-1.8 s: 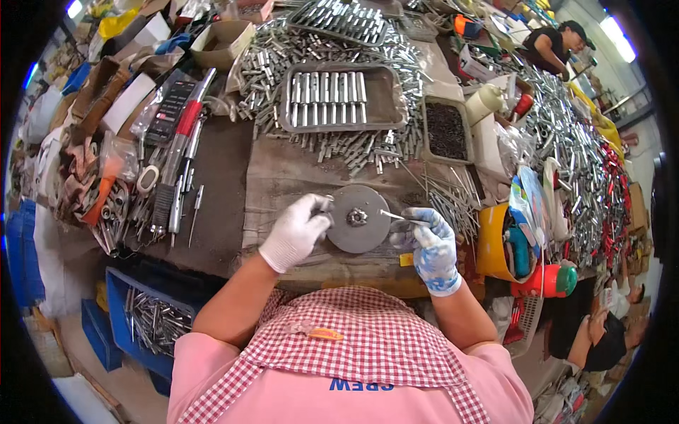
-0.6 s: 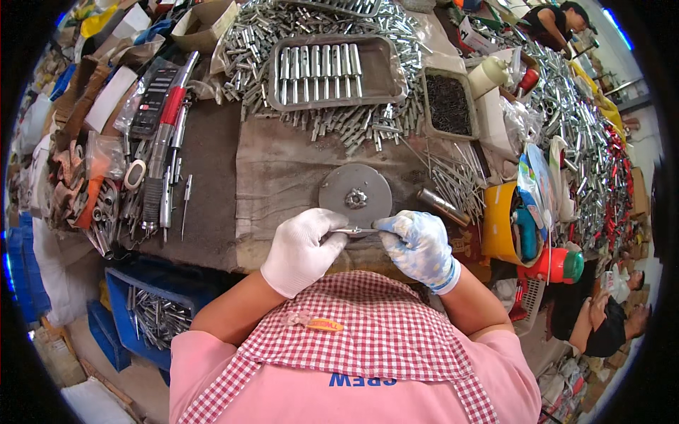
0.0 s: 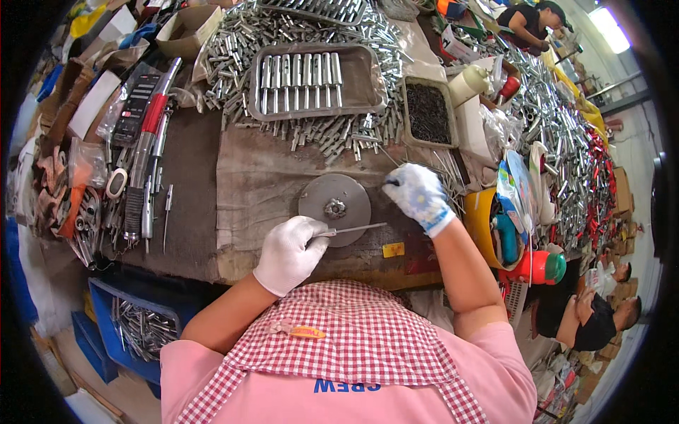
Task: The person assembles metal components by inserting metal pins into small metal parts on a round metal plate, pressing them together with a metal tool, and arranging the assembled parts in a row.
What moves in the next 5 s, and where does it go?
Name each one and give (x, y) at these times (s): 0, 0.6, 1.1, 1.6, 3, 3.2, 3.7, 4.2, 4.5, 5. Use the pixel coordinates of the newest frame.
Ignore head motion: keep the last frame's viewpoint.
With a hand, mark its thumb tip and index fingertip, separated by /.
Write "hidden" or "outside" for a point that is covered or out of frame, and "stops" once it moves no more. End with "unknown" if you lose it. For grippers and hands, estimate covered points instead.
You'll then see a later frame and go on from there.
thick steel striking bar: (421, 214) (421, 214) (421, 214) (421, 214) (421, 214) (421, 214) (421, 214) (421, 214) (421, 214) (362, 236)
right hand: (386, 188)/(390, 181) (386, 201)/(373, 190) (342, 235)/(338, 226) (342, 234)/(338, 229) (342, 232)/(341, 227) (340, 231)/(342, 227) (340, 228)/(344, 226) (345, 238)/(341, 217) (418, 231)/(432, 196) (369, 258)/(370, 215)

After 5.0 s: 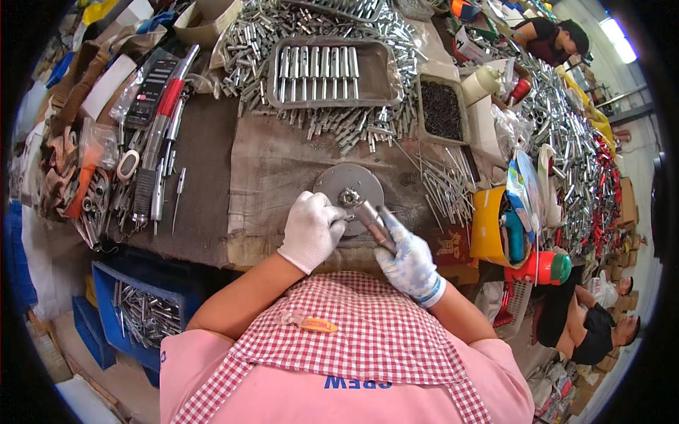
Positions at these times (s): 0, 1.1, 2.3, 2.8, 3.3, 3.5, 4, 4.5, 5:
thick steel striking bar: (375, 226) (423, 215) (402, 209) (396, 207) (395, 219) stops
small slotted metal cylinder: (348, 217) (327, 213) (187, 174) hidden hidden hidden hidden hidden hidden
thin metal rod: hidden (353, 220) (183, 210) hidden hidden hidden hidden hidden hidden
left hand: (341, 222)/(343, 217) (320, 213)/(321, 210) (309, 140)/(304, 132) (332, 222)/(329, 209) (336, 221)/(330, 213) stops
right hand: (380, 249)/(384, 206) (413, 239)/(421, 206) (399, 219)/(399, 211) (391, 224)/(394, 209) (390, 236)/(390, 222) (390, 238)/(388, 227) (391, 241)/(390, 227) (391, 239)/(387, 227) (387, 240)/(383, 228)

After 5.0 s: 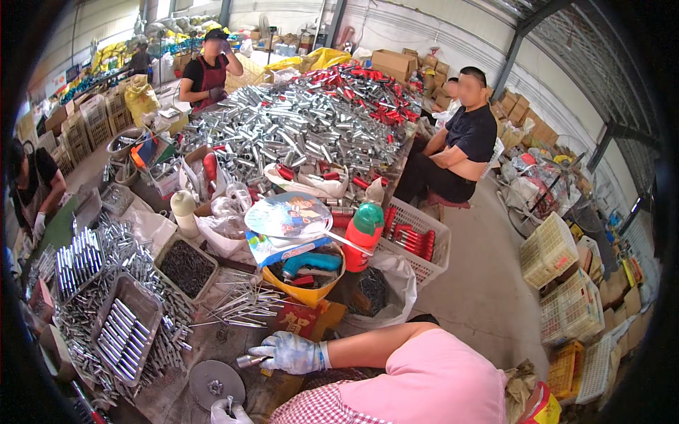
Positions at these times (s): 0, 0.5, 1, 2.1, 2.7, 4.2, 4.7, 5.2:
thick steel striking bar: (253, 359) (253, 360) (253, 360) (251, 335) stops
small slotted metal cylinder: hidden hidden hidden hidden hidden (246, 399) (240, 402) (233, 403)
thin metal rod: hidden hidden hidden hidden hidden (221, 295) (218, 310) (242, 388)
left hand: (235, 404)/(227, 400) (234, 403)/(228, 400) (234, 402)/(228, 399) (235, 398)/(228, 395) (228, 405)/(221, 401) (249, 398)/(242, 392) (245, 404)/(240, 399) (237, 410)/(230, 404)
right hand: (272, 368)/(261, 365) (273, 368)/(262, 366) (271, 367)/(261, 365) (250, 292)/(234, 288) (247, 372)/(240, 372) (222, 280)/(203, 271) (235, 305)/(220, 305) (249, 383)/(239, 384)

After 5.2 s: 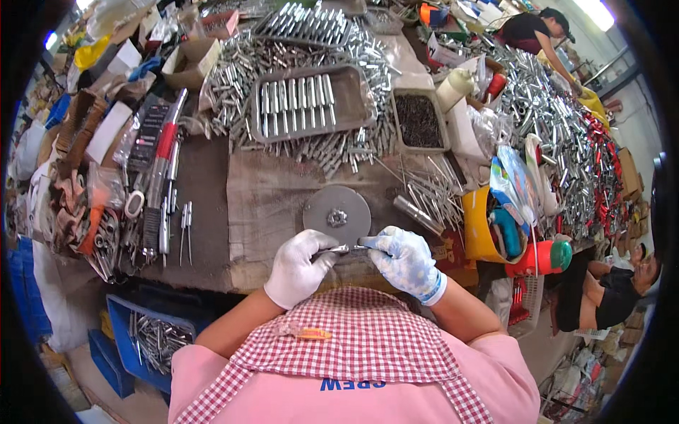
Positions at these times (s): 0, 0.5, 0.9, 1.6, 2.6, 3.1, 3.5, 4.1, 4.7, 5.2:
thick steel striking bar: (418, 215) (418, 215) (418, 215) (418, 215) (418, 215) (418, 215) (418, 215) (418, 215) (414, 217) (368, 252)
thin metal rod: (362, 248) (357, 251) (356, 248) (368, 241) hidden hidden hidden hidden (363, 240) (363, 235)
right hand: (373, 252)/(365, 244) (372, 255)/(363, 246) (366, 255)/(360, 242) (397, 190)/(395, 185) (360, 251)/(359, 242) (348, 253)/(347, 247) (344, 252)/(348, 246) (349, 257)/(343, 244) (421, 236)/(431, 202) (378, 273)/(379, 232)

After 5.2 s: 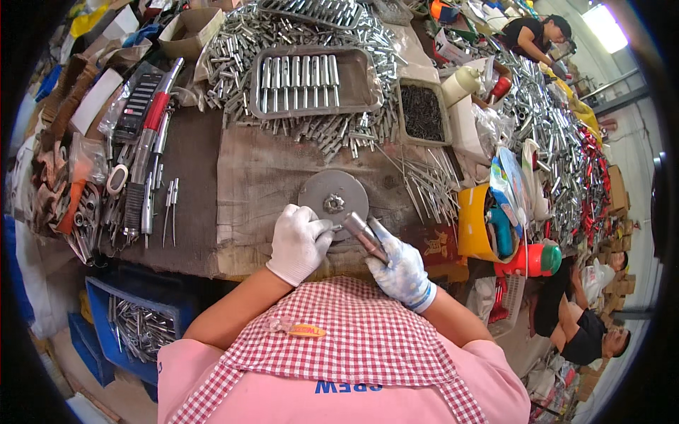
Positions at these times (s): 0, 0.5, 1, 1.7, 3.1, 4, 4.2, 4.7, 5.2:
thick steel striking bar: (366, 236) (357, 242) (410, 241) hidden (431, 222) (367, 234) (356, 240) (359, 238) (397, 219)
small slotted metal cylinder: (336, 228) (332, 225) (337, 226) (332, 223) (340, 231) (334, 226) (330, 224) (329, 223) (198, 202)
thin metal rod: (364, 218) (365, 212) (383, 212) (383, 212) (360, 230) (369, 223) (371, 221) (359, 217) (201, 229)
left hand: (328, 233)/(328, 228) (329, 232)/(329, 224) (330, 231)/(331, 226) (323, 228)/(327, 223) (330, 237)/(333, 230) (325, 229)/(325, 224) (325, 227)/(326, 222) (326, 225)/(326, 223) (202, 196)/(204, 196)
right hand: (372, 259)/(378, 217) (368, 263)/(370, 226) (415, 257)/(423, 233) (388, 199)/(395, 202) (363, 236)/(363, 226) (367, 255)/(375, 214) (367, 262)/(365, 224) (371, 257)/(369, 223) (406, 237)/(407, 210)

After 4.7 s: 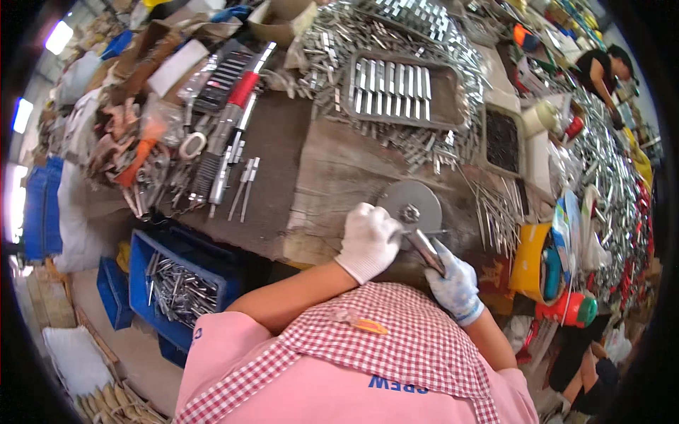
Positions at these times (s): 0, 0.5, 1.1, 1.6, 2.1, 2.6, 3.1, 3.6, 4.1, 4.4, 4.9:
thick steel striking bar: (426, 252) (463, 241) (475, 236) stops
small slotted metal cylinder: (402, 232) (276, 186) (269, 178) (262, 171) stops
thin metal rod: (432, 232) (274, 212) (260, 207) (249, 202) stops
small slotted metal cylinder: hidden hidden hidden (349, 151) (404, 224) (411, 241) (403, 231) (397, 236) (402, 232) hidden hidden
thin metal rod: hidden hidden hidden hidden (459, 227) (427, 243) (435, 229) (429, 234) hidden hidden hidden
left hand: (395, 233)/(396, 231) (278, 180)/(279, 181) (327, 119)/(333, 101) (345, 158)/(349, 145) (397, 224)/(401, 210) (402, 245)/(406, 235) (398, 236)/(401, 229) (391, 241)/(392, 235) (393, 236)/(396, 231) stops
right hand: (429, 273)/(435, 239) (464, 260)/(471, 233) (481, 223)/(484, 225) (479, 218)/(484, 218) (470, 234)/(466, 224) (437, 248)/(437, 241) (462, 204)/(463, 200) (467, 190)/(468, 191) (419, 239)/(413, 230) (405, 241)/(403, 232) (404, 253)/(405, 234)

